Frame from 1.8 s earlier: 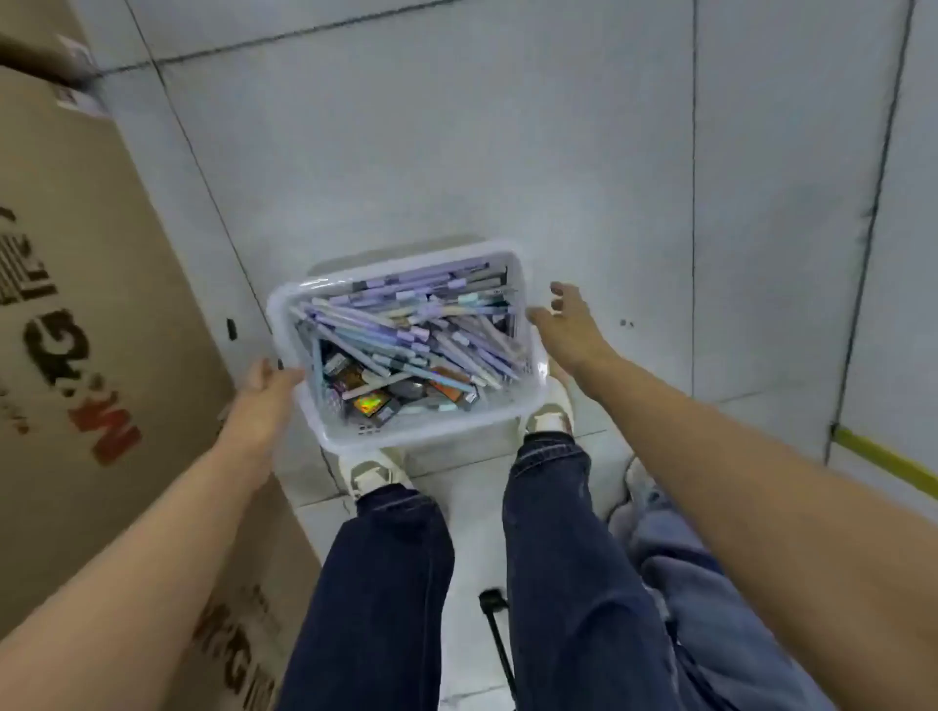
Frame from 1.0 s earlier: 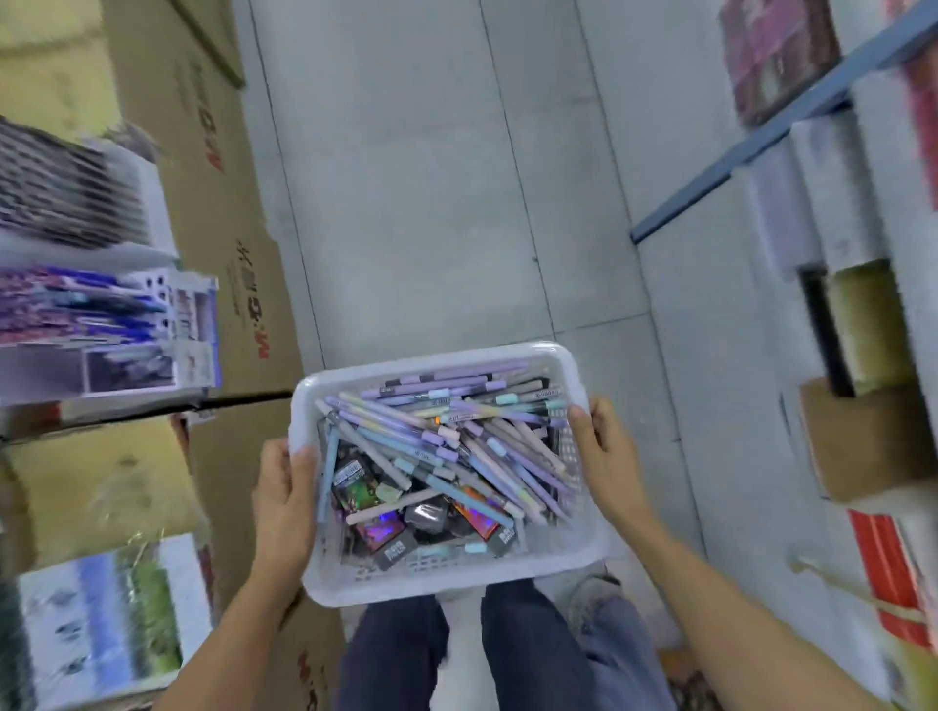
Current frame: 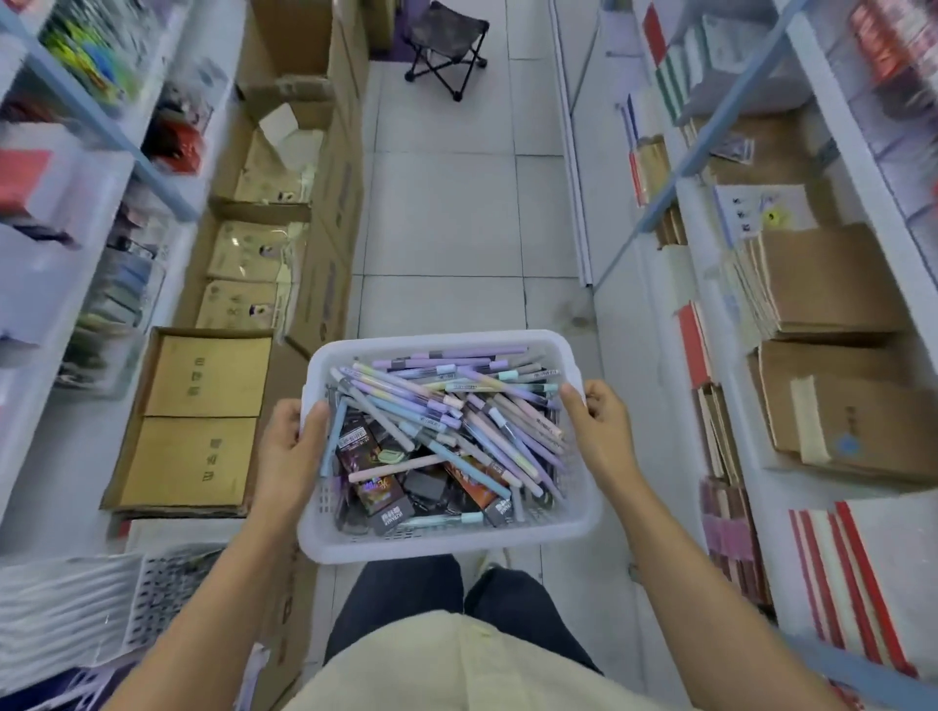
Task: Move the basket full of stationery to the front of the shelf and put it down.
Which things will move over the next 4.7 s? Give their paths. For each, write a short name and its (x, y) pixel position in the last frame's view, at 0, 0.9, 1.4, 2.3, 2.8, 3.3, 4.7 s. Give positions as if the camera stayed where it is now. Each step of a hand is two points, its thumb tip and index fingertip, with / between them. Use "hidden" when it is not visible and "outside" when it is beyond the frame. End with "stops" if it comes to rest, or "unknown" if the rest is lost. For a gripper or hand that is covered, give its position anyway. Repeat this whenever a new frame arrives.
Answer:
white plastic basket of stationery: (450, 446) outside outside outside outside outside (536, 48)
left hand: (324, 398)/(321, 414) outside outside outside outside outside (545, 21)/(542, 25)
right hand: (561, 383)/(564, 407) outside outside outside outside outside (553, 65)/(547, 65)

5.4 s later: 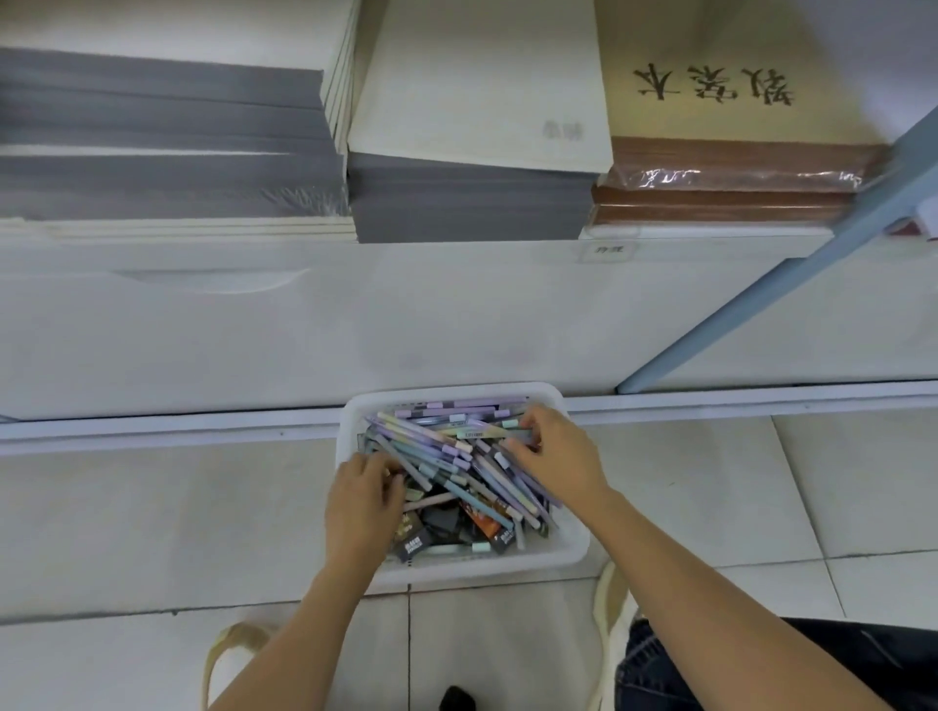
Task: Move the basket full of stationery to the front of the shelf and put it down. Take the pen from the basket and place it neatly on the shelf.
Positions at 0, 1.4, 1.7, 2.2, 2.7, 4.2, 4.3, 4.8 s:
pale pink pen: hidden (464, 430) (490, 327) hidden hidden hidden hidden hidden
beige-pink pen with white cap: hidden (440, 434) (443, 318) hidden hidden hidden hidden hidden
left hand: (395, 478)/(394, 467) (456, 427)/(476, 443) (473, 302)/(500, 327) unknown
right hand: (510, 437)/(522, 425) (508, 388)/(504, 383) (489, 237)/(493, 220) unknown

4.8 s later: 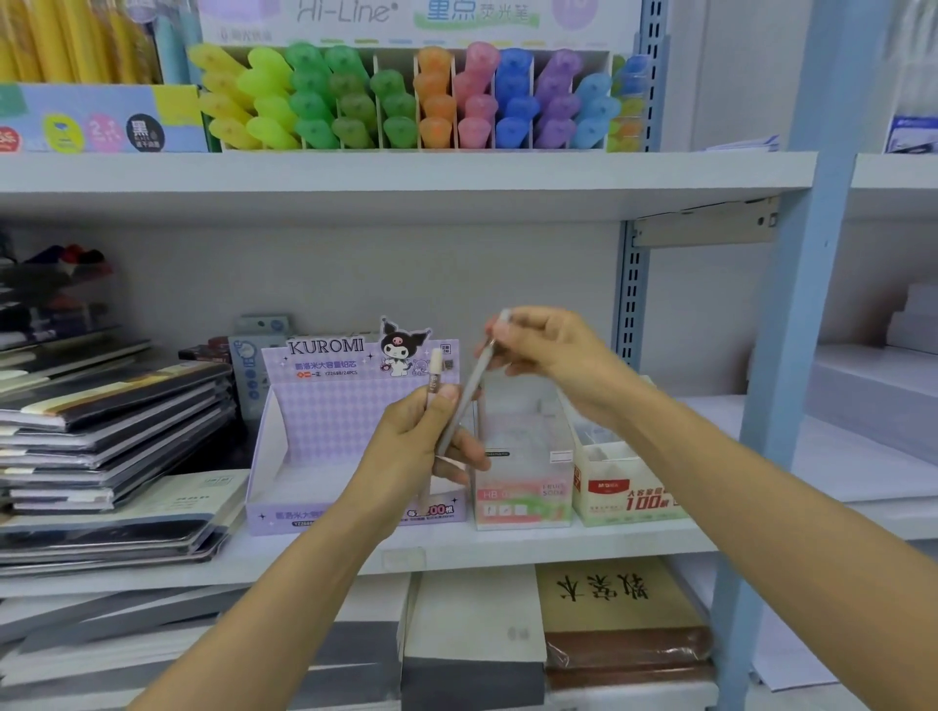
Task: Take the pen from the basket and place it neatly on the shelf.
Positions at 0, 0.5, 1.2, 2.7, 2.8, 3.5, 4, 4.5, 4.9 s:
grey pen: (472, 384) (510, 378) (499, 395) stops
beige-pink pen with white cap: (429, 425) (433, 426) (447, 438) (517, 392) (514, 393) stops
left hand: (451, 386)/(478, 400) (440, 402)/(460, 411) (456, 418)/(474, 416) (492, 482)/(502, 447) (494, 481)/(502, 446) (468, 527)/(468, 488) outside outside outside
right hand: (495, 329)/(484, 338) (521, 339)/(516, 338) (497, 361)/(500, 344) (518, 357)/(516, 360) (514, 359)/(515, 345) (511, 413)/(498, 404) outside outside outside

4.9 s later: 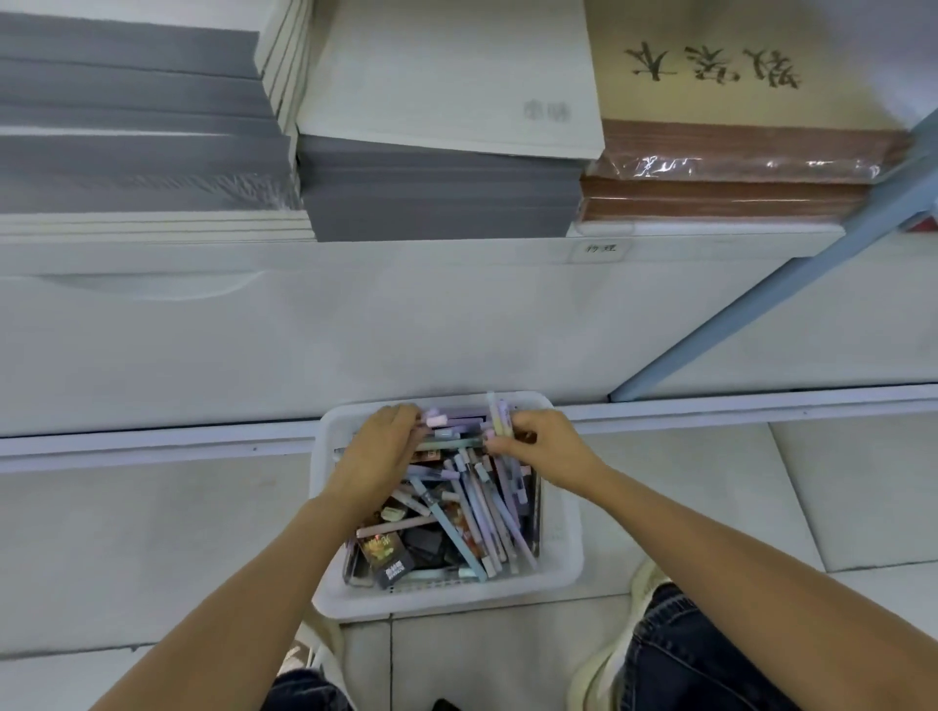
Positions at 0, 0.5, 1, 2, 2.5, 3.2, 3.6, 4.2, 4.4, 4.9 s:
purple and yellow gradient pen: (509, 440) (505, 375) (592, 309) hidden hidden hidden hidden hidden hidden hidden
mint and yellow gradient pen: (497, 428) (501, 366) (552, 369) hidden hidden hidden hidden hidden hidden hidden
pink and lilac pen: hidden (446, 398) (422, 429) hidden hidden hidden hidden hidden hidden hidden
left hand: (424, 421)/(421, 426) (489, 406)/(483, 434) (493, 377)/(480, 400) unknown
right hand: (487, 438)/(489, 449) (484, 372)/(480, 378) (573, 293)/(602, 276) unknown

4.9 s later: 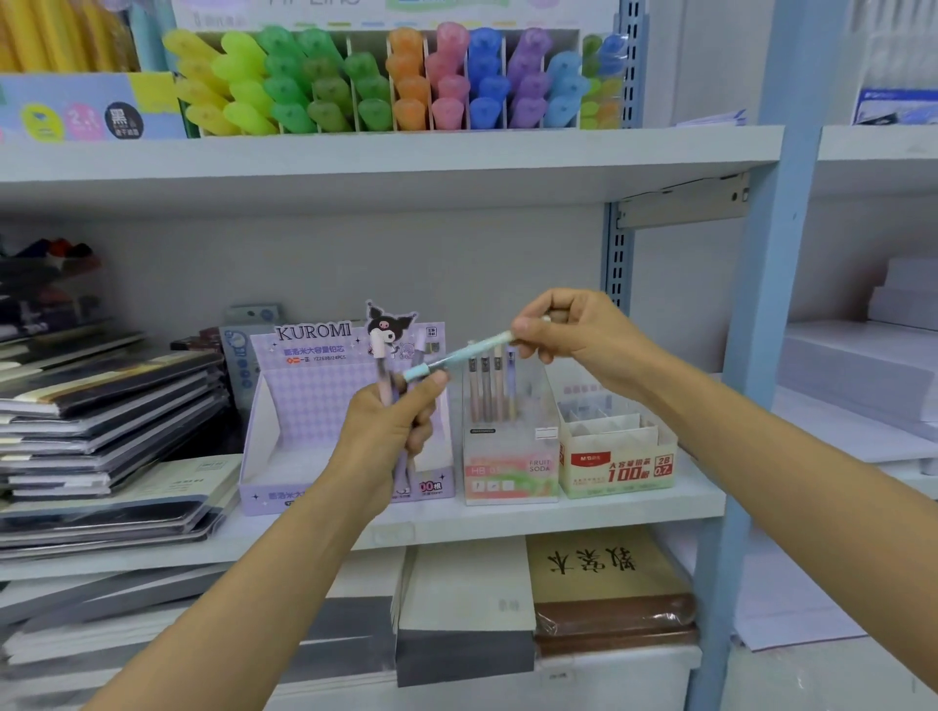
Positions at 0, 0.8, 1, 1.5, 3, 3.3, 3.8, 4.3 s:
mint and yellow gradient pen: (472, 349) (518, 355) (545, 335) (527, 367) (521, 389) stops
lavender pen: (410, 403) (442, 383) (447, 386) (449, 403) (446, 405) (448, 409) (495, 316) (488, 377)
pink and lilac pen: (388, 399) (423, 378) (425, 382) (425, 403) (412, 406) (407, 404) (393, 397) (394, 399)
left hand: (442, 374)/(439, 387) (460, 358)/(480, 376) (453, 362)/(474, 382) (464, 382)/(467, 379) (454, 388)/(460, 399) (462, 385)/(463, 390) (413, 379)/(431, 377) (412, 378)/(440, 375)
right hand: (515, 327)/(514, 327) (517, 299)/(506, 295) (561, 287)/(552, 283) (534, 328)/(529, 315) (512, 340)/(505, 333) (472, 353)/(459, 339) (536, 278)/(528, 264) (493, 342)/(486, 340)

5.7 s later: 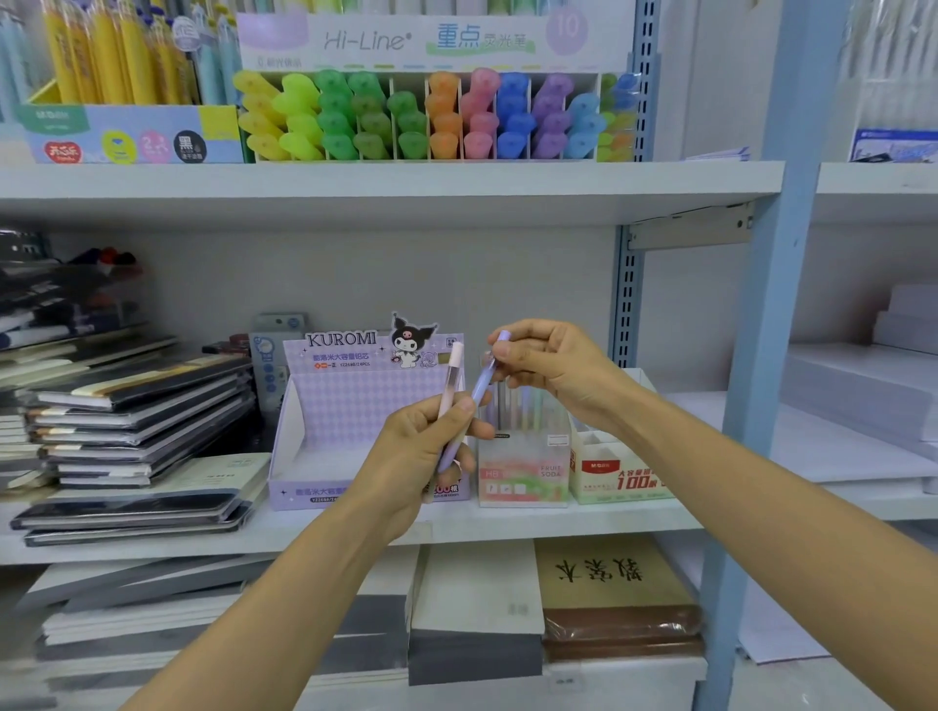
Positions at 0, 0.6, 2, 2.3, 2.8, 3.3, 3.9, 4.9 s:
lavender pen: (473, 399) (514, 374) hidden hidden (504, 392) (504, 392) (504, 392) hidden
pink and lilac pen: (446, 405) (445, 406) (477, 393) (496, 379) (531, 380) (521, 386) (518, 390) hidden
left hand: (469, 398)/(488, 399) (448, 403)/(452, 412) (471, 408)/(473, 410) (475, 411)/(467, 400) (490, 462)/(501, 418) (486, 460)/(502, 420) (486, 463)/(502, 419) outside
right hand: (494, 345)/(485, 340) (534, 335)/(524, 326) (490, 358)/(481, 357) (514, 347)/(499, 336) (545, 343)/(542, 336) (516, 357)/(521, 340) (523, 347)/(515, 344) outside

